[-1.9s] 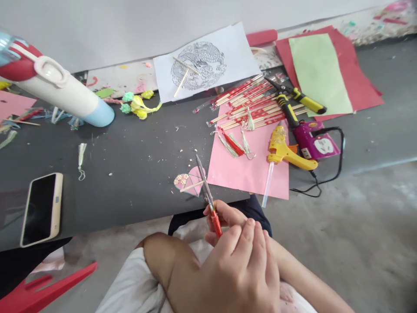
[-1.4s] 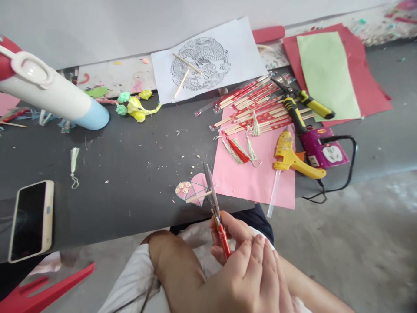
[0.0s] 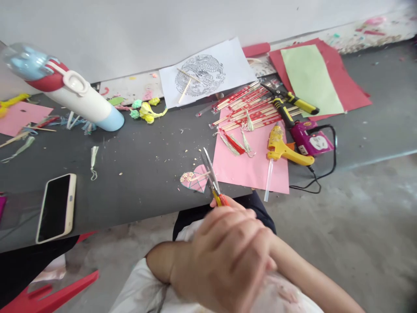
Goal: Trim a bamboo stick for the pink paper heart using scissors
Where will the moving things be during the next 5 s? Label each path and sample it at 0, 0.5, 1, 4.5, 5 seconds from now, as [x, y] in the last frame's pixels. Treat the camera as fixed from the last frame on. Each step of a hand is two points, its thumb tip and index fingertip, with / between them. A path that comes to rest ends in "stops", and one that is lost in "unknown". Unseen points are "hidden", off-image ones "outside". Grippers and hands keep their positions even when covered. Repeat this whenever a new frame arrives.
scissors with red and yellow handles: [222, 208] [230, 216] [235, 223] [222, 214] [221, 211]
left hand: [265, 259]/[268, 232] [208, 202]/[208, 200] [208, 212]/[216, 216] [261, 254]/[265, 251] [258, 250]/[264, 243]

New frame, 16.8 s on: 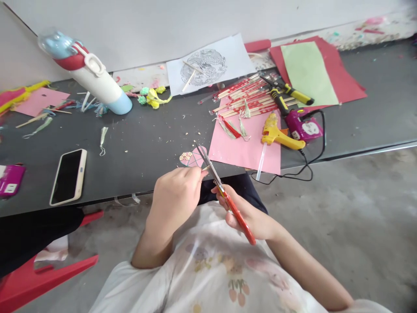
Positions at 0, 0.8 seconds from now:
right hand: [220, 217]/[220, 202] [234, 217]/[215, 198]

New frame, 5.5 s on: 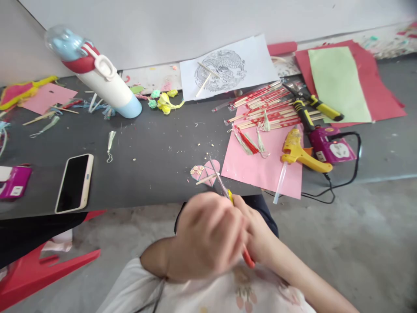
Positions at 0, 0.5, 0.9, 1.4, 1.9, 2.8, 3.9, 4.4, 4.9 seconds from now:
scissors with red and yellow handles: hidden [241, 210] [245, 213] [245, 203] [247, 193] [252, 204] [251, 214] [251, 215] [246, 212]
short bamboo stick: hidden [219, 191] [228, 193] [227, 184] [214, 169] [222, 163] [232, 189] [230, 188] [229, 186]
left hand: [241, 224]/[243, 221] [216, 197]/[219, 198] [225, 196]/[217, 213] [228, 182]/[227, 195] [217, 168]/[218, 176] [226, 168]/[224, 164] [233, 194]/[236, 193] [233, 193]/[236, 194] [232, 191]/[231, 196]

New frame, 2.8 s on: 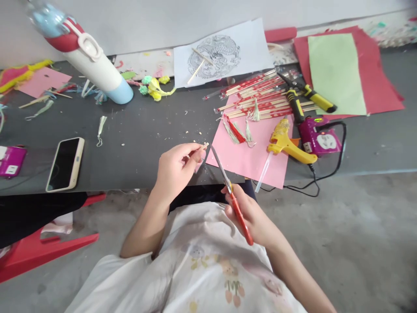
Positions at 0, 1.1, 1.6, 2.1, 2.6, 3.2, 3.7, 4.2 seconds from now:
scissors with red and yellow handles: [230, 190] [227, 199] [227, 199] [223, 197] [226, 197] [223, 198] stops
short bamboo stick: [201, 148] [206, 171] [205, 171] [206, 170] [207, 171] [207, 172] [205, 171] [204, 171]
left hand: [203, 152]/[204, 149] [206, 176]/[211, 176] [207, 175]/[211, 178] [207, 174]/[207, 180] [206, 177]/[210, 175] [205, 176]/[209, 178] [205, 175]/[203, 182] [205, 175]/[199, 186]
right hand: [223, 205]/[225, 198] [214, 218]/[223, 200] [217, 211]/[230, 210] [215, 208]/[223, 209] [213, 214]/[224, 205] [214, 213]/[220, 196] [214, 207]/[226, 207] [218, 206]/[223, 215]

